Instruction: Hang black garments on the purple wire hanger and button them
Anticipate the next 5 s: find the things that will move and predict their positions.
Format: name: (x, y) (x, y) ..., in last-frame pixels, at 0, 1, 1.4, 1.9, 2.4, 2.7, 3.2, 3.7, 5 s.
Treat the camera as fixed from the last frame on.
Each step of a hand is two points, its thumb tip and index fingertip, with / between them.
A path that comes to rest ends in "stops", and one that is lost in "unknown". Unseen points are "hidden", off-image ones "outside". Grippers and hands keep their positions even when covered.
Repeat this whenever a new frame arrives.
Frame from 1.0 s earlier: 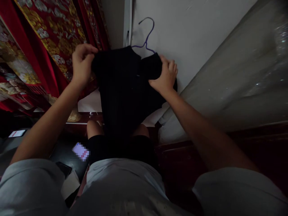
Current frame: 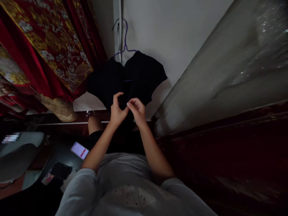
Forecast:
black garment: (126, 85) (129, 86) (128, 87) (128, 90) (121, 88) (129, 104) (131, 104) (125, 102) (124, 103)
left hand: (129, 104)/(124, 95) (124, 110)/(124, 106) (124, 105)/(125, 95) (125, 66)/(127, 66) (96, 83)/(99, 90) (115, 85)/(114, 88) (121, 117)/(119, 116) (99, 101)/(97, 105) (95, 67)/(104, 68)
right hand: (127, 102)/(129, 102) (127, 101)/(127, 105) (132, 61)/(132, 66) (126, 73)/(131, 76) (127, 88)/(126, 91) (123, 96)/(122, 91) (126, 74)/(123, 77) (141, 75)/(146, 79) (142, 77)/(147, 82)

